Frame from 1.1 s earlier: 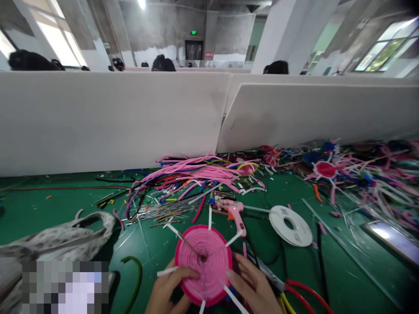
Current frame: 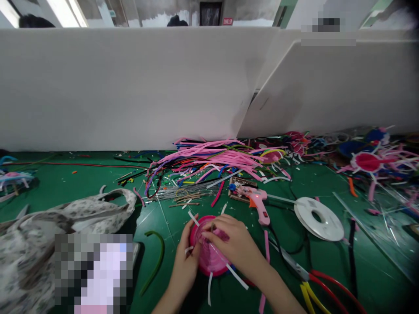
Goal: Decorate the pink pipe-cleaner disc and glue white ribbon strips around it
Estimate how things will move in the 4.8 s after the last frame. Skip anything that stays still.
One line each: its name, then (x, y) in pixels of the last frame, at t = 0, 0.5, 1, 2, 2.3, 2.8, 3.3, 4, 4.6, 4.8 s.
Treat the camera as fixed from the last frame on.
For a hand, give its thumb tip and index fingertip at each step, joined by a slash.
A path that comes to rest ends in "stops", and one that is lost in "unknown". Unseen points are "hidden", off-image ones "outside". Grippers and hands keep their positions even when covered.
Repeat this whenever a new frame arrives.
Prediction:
pink pipe-cleaner disc with white ribbon strips: (209, 247) (206, 240) (204, 241) (206, 242) (206, 242) (207, 245) (209, 244) (205, 246) (204, 240) (204, 240)
left hand: (201, 236)/(196, 217) (195, 233)/(190, 217) (195, 233)/(192, 219) (195, 233)/(191, 219) (195, 232)/(192, 219) (195, 234)/(191, 220) (195, 236)/(189, 217) (186, 248)/(205, 231) (203, 246)/(208, 232) (205, 244)/(207, 233)
right hand: (203, 230)/(202, 233) (208, 240)/(204, 241) (206, 235)/(202, 234) (214, 237)/(209, 231) (220, 238)/(219, 227) (214, 237)/(212, 236) (210, 237)/(207, 241) (210, 235)/(206, 238) stops

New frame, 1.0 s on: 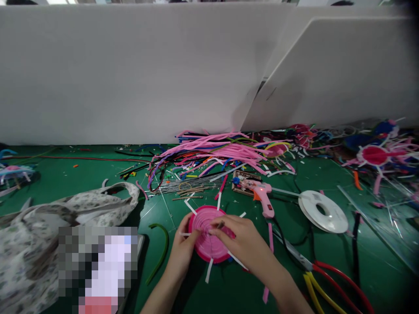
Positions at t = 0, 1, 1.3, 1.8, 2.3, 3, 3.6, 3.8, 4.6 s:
left hand: (200, 226)/(197, 212) (200, 226)/(196, 213) (200, 225)/(196, 213) (201, 227)/(196, 214) (201, 229)/(194, 210) (191, 240)/(211, 225) (209, 239)/(214, 225) (211, 237)/(213, 226) (213, 234)/(214, 230)
right hand: (213, 228)/(208, 227) (220, 230)/(216, 224) (227, 232)/(226, 220) (221, 230)/(218, 229) (216, 230)/(214, 234) (216, 228)/(213, 231) (215, 226)/(213, 229) (215, 226)/(212, 229) (266, 223)/(264, 218)

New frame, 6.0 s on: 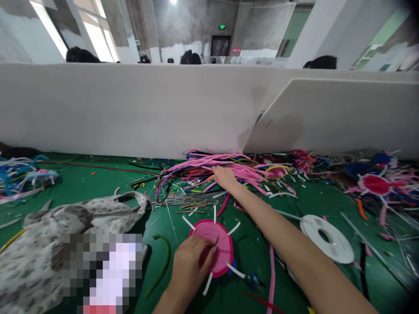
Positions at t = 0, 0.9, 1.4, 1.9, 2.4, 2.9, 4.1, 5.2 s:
long pink pipe cleaner: hidden (251, 131) (267, 277) (253, 293) (256, 273) (257, 257) (248, 263) (273, 313)
right hand: (212, 177)/(213, 172) (246, 140)/(239, 135) (271, 285)/(269, 282) (253, 299)/(250, 296) (280, 282)/(262, 280) (252, 258)/(253, 253) (245, 265)/(243, 244) (254, 216)/(264, 214)

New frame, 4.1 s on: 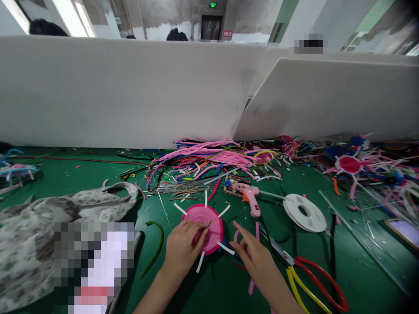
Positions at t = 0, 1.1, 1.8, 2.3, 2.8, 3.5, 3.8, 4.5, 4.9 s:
pink pipe-cleaner disc with white ribbon strips: (203, 229) (204, 229) (203, 227) (201, 220) (201, 224) stops
pink hot glue gun: (249, 193) (249, 193) (247, 192) (247, 192) (247, 192) (247, 192) (247, 192) (258, 190) (249, 209)
long pink pipe cleaner: (237, 239) (257, 275) stops
left hand: (204, 232)/(206, 229) (205, 231)/(205, 229) (203, 231)/(205, 225) (189, 225)/(175, 205) (191, 235)/(185, 206) (192, 234)/(192, 212) stops
right hand: (233, 239)/(232, 223) (242, 197)/(252, 195) (204, 225)/(199, 223) (204, 217)/(200, 220) (206, 218)/(200, 217) (204, 221)/(199, 212) (216, 217)/(214, 205) (255, 201)/(272, 187) (246, 219)/(256, 198)

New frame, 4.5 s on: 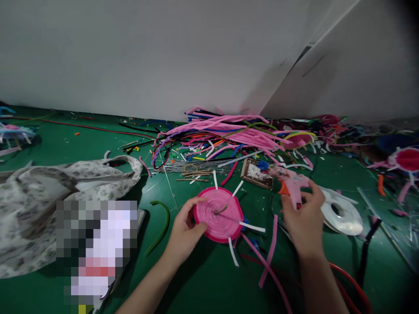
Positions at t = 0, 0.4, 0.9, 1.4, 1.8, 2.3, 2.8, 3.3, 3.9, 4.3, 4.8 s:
pink hot glue gun: (290, 181) (286, 209) (267, 214) (263, 214) (260, 214) (261, 214) (262, 213) (260, 213) (260, 213) (266, 212) (266, 212)
right hand: (283, 195)/(309, 180) (276, 218)/(297, 195) (269, 228)/(275, 205) (266, 227)/(270, 206) (265, 226)/(268, 206) (265, 226)/(268, 207) (267, 223)/(270, 204) (265, 222)/(270, 204) (264, 221)/(269, 204) (265, 223)/(275, 203) (262, 225)/(273, 207)

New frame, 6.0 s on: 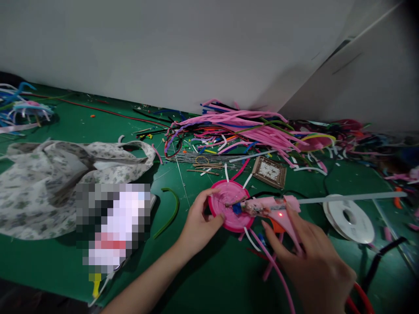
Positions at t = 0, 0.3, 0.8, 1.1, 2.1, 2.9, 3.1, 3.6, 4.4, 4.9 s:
left hand: (226, 215)/(220, 193) (226, 216)/(220, 194) (227, 215)/(220, 194) (227, 217)/(220, 194) (227, 216)/(221, 193) (227, 218)/(222, 195) (227, 219)/(223, 195) (228, 219)/(223, 195) (228, 220)/(224, 196) (221, 203)/(223, 198)
right hand: (271, 222)/(292, 202) (272, 222)/(289, 203) (279, 222)/(287, 204) (279, 223)/(288, 204) (273, 221)/(284, 204) (271, 222)/(286, 202) (274, 221)/(286, 201) (280, 223)/(279, 217) (273, 225)/(283, 209) (275, 228)/(289, 212)

